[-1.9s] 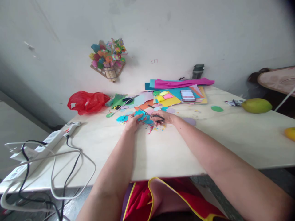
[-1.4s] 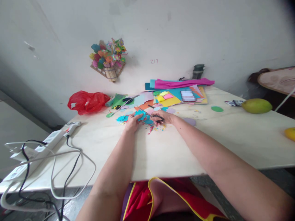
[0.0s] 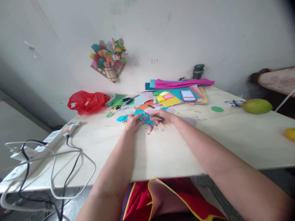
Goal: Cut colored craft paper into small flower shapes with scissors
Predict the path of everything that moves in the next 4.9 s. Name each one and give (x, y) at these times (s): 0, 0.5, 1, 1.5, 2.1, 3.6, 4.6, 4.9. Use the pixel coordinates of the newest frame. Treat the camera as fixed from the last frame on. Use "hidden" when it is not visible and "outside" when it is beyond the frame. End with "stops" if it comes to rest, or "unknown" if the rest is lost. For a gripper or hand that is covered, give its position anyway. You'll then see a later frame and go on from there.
blue paper piece: (139, 113) (139, 113) (139, 112) (139, 112) (140, 112) (146, 113) (142, 113) (141, 113)

